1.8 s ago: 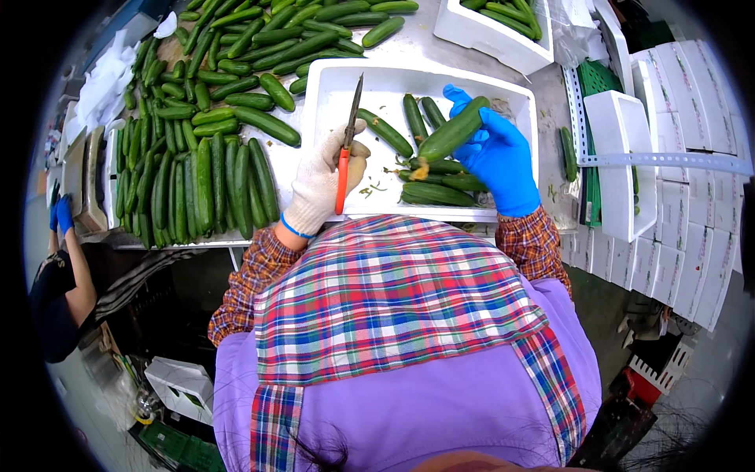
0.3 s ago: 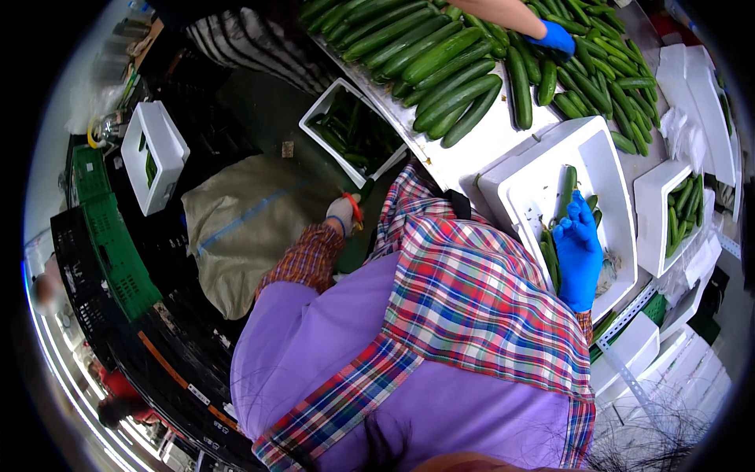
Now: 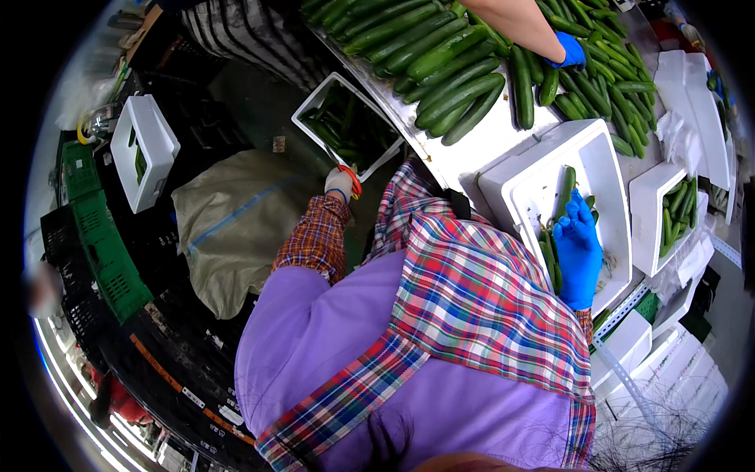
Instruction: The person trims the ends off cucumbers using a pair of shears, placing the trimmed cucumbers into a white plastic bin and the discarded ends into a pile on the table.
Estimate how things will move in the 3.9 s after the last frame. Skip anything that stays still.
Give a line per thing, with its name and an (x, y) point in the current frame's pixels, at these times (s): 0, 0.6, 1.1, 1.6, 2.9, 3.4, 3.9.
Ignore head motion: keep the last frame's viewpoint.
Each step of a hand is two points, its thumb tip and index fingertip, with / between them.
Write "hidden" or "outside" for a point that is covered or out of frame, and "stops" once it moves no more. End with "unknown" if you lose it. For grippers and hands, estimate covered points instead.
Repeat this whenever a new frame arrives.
orange and yellow handled shears: (348, 176) (362, 178) (524, 162) (549, 179) (548, 155) (557, 166) (586, 158)
blemished green cucumber: (566, 189) (566, 189) (566, 189) (556, 182) (610, 228) (598, 232) (580, 248)
left hand: (351, 170)/(350, 173) (369, 194)/(366, 175) (528, 194)/(543, 162) (544, 209)/(560, 183) (551, 188)/(559, 161) (556, 211)/(568, 167) (581, 185)/(599, 152)
right hand: (577, 226)/(574, 200) (580, 234)/(575, 217) (585, 221)/(583, 218) (552, 167)/(555, 159) (609, 220)/(593, 197) (577, 231)/(581, 205) (554, 251)/(565, 219)

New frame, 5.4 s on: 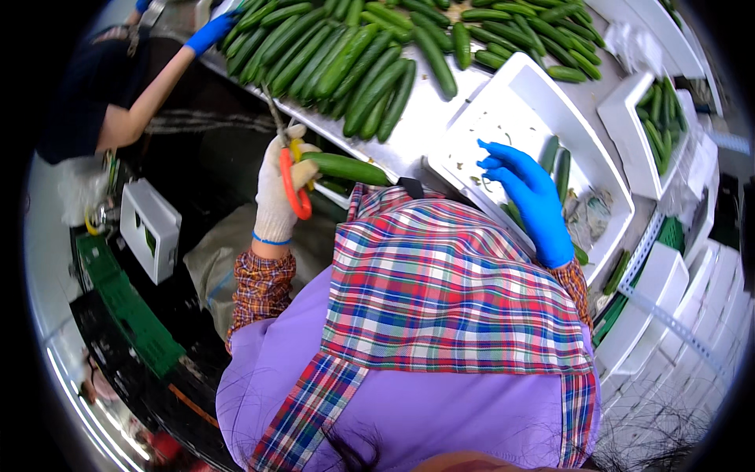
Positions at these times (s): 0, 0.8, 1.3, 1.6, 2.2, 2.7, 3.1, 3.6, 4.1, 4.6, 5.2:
orange and yellow handled shears: (287, 147) (298, 194) (341, 209) (350, 210) (501, 127) (522, 130) (518, 119) (492, 98) (500, 112) (559, 173) (497, 166)
green cucumber with short stem: (563, 172) (563, 172) (563, 172) (563, 172) (566, 174) (566, 174) (549, 178) (562, 170) (599, 206) (582, 205) (595, 208)
left hand: (314, 168)/(302, 133) (306, 193)/(305, 192) (346, 211)/(342, 211) (359, 216)/(352, 198) (507, 161)/(515, 128) (533, 169)/(530, 134) (534, 155)/(528, 122) (515, 122)/(507, 102) (518, 146)/(515, 112) (554, 203)/(571, 169) (471, 163)/(517, 148)
right hand: (498, 171)/(487, 147) (500, 173)/(492, 156) (538, 168)/(533, 149) (580, 178)/(587, 168) (560, 177)/(562, 169) (536, 194)/(548, 172) (519, 194)/(534, 172) (543, 203)/(555, 175) (563, 210)/(576, 177) (544, 213)/(549, 174) (555, 204)/(571, 168)

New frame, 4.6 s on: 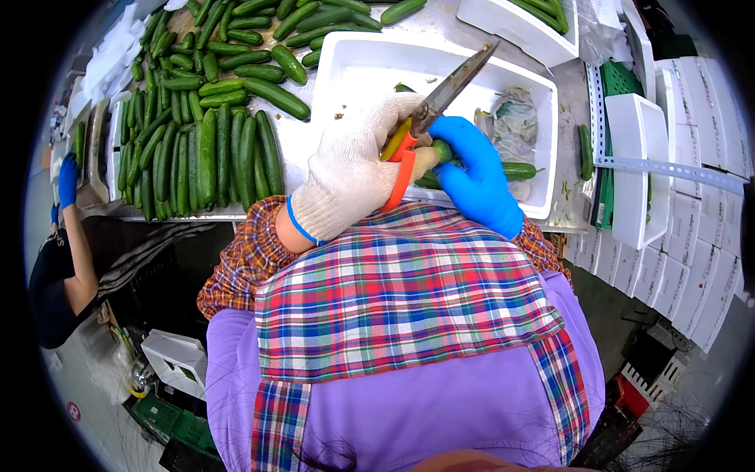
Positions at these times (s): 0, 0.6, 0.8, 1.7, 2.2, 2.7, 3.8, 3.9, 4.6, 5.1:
orange and yellow handled shears: (416, 125) (360, 161) (364, 164) (363, 167) (362, 169) (361, 170) (358, 129) (366, 130) (363, 127) (355, 130)
green cucumber with short stem: (439, 152) (457, 143) (452, 147) (452, 148) (450, 150) (442, 154) (466, 132) (512, 103) (478, 114) outside
left hand: (431, 158)/(428, 111) (339, 175)/(365, 131) (336, 176)/(367, 134) (338, 184)/(363, 139) (335, 183)/(360, 142) (338, 187)/(361, 145) (363, 155)/(359, 107) (367, 151)/(368, 104) (373, 140)/(373, 106) (367, 142)/(363, 105)
right hand: (444, 165)/(420, 127) (441, 153)/(435, 105) (434, 165)/(429, 114) (433, 163)/(427, 118) (430, 165)/(424, 121) (425, 169)/(418, 126) (539, 102)/(519, 81) (533, 105)/(508, 85) (475, 101)/(468, 85) outside

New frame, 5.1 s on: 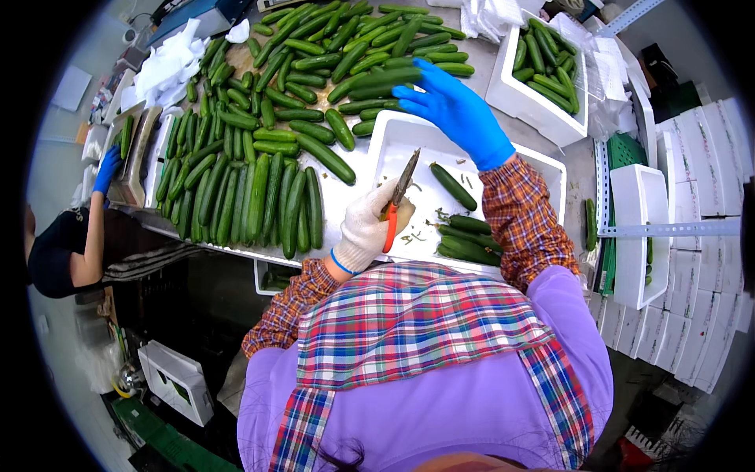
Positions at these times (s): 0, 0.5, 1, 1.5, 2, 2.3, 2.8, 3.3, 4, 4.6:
orange and yellow handled shears: (395, 201) (400, 196) (404, 200) (401, 198) (399, 180) (427, 175) (447, 193) (404, 177) (371, 227) (250, 311)
dark green cucumber: (453, 186) (446, 178) (478, 174) (482, 181) (477, 203) (469, 215) (465, 223) (459, 223) (394, 241) (280, 300)
left hand: (404, 212)/(404, 179) (410, 208)/(408, 177) (413, 212)/(409, 178) (410, 211)/(403, 176) (425, 217)/(417, 165) (447, 202)/(432, 163) (455, 222)/(449, 171) (420, 197)/(413, 168) (390, 253)/(376, 204) (265, 308)/(250, 302)
right hand: (437, 75)/(413, 71) (440, 184)/(445, 173) (490, 164)/(461, 161) (495, 174)/(469, 175) (466, 212)/(467, 189) (460, 219)/(460, 196) (441, 230)/(462, 214) (440, 228)/(460, 219) (399, 248)/(404, 228) (444, 223)/(440, 208)

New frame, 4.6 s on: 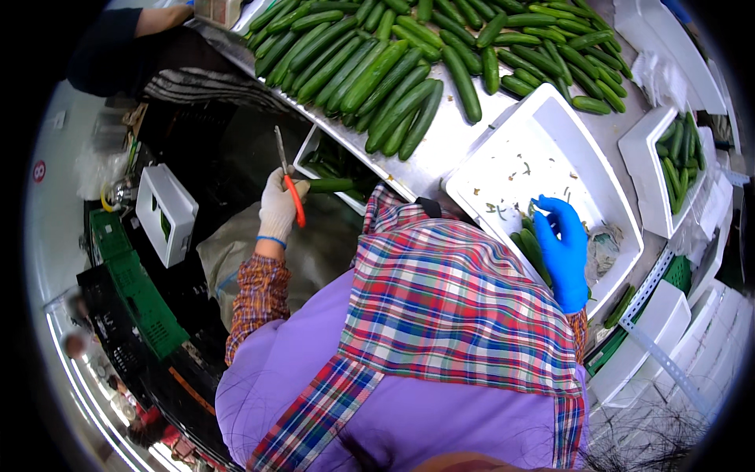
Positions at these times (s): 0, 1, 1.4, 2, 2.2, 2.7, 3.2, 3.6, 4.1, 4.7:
orange and yellow handled shears: (288, 179) (289, 167) (353, 106) (525, 163) (528, 162) (542, 172) (535, 158) (552, 173) (532, 117) (548, 181)
green cucumber with long stem: hidden hidden hidden hidden hidden (575, 231) (574, 227) (573, 211) (569, 216) (581, 230)
slender green cucumber: hidden (546, 232) (543, 227) (543, 233) (547, 237) (600, 209) stops
left hand: (306, 185)/(293, 171) (305, 160)/(289, 151) (394, 116)/(377, 84) (532, 187)/(536, 158) (533, 188)/(537, 160) (540, 211)/(550, 174) (534, 178)/(545, 146) (560, 222)/(568, 165) (539, 140)/(547, 112) (556, 217)/(567, 174)
right hand: (536, 218)/(540, 202) (537, 262)/(556, 226) (534, 259)/(553, 217) (528, 248)/(544, 223) (535, 241)/(545, 224) (603, 224)/(575, 197) (605, 221)/(577, 198) (599, 222)/(578, 198) (575, 219)/(560, 200) (590, 227)/(571, 197)

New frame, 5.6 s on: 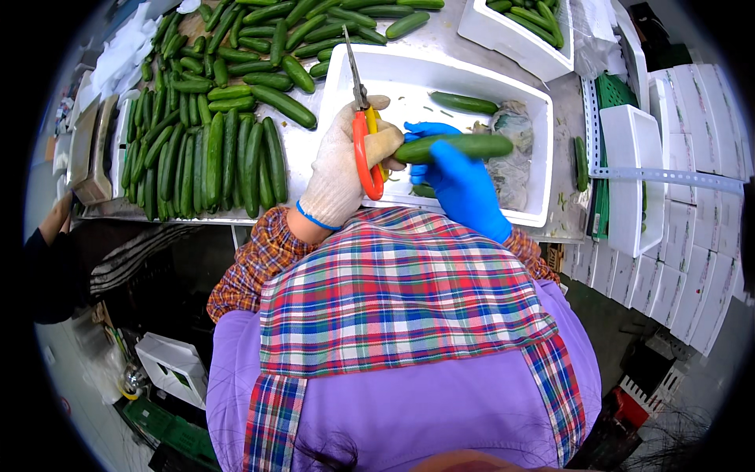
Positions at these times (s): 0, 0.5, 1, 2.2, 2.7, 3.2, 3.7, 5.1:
orange and yellow handled shears: (361, 105) (381, 151) (384, 156) (376, 159) (379, 154) (411, 156) (403, 118) (424, 118)
green cucumber with long stem: (453, 149) (470, 132) (471, 136) (467, 138) (467, 135) (478, 127) (451, 120) hidden
left hand: (398, 134)/(384, 103) (360, 168)/(383, 124) (357, 174)/(381, 132) (355, 178)/(373, 137) (364, 173)/(374, 134) (409, 180)/(403, 143) (430, 145)/(411, 112) (442, 155)/(423, 109)
right hand: (438, 147)/(419, 122) (491, 125)/(456, 109) (491, 129)/(452, 111) (485, 130)/(446, 113) (485, 127)/(449, 109) (496, 125)/(464, 108) (471, 125)/(440, 116) (446, 107)/(406, 116)

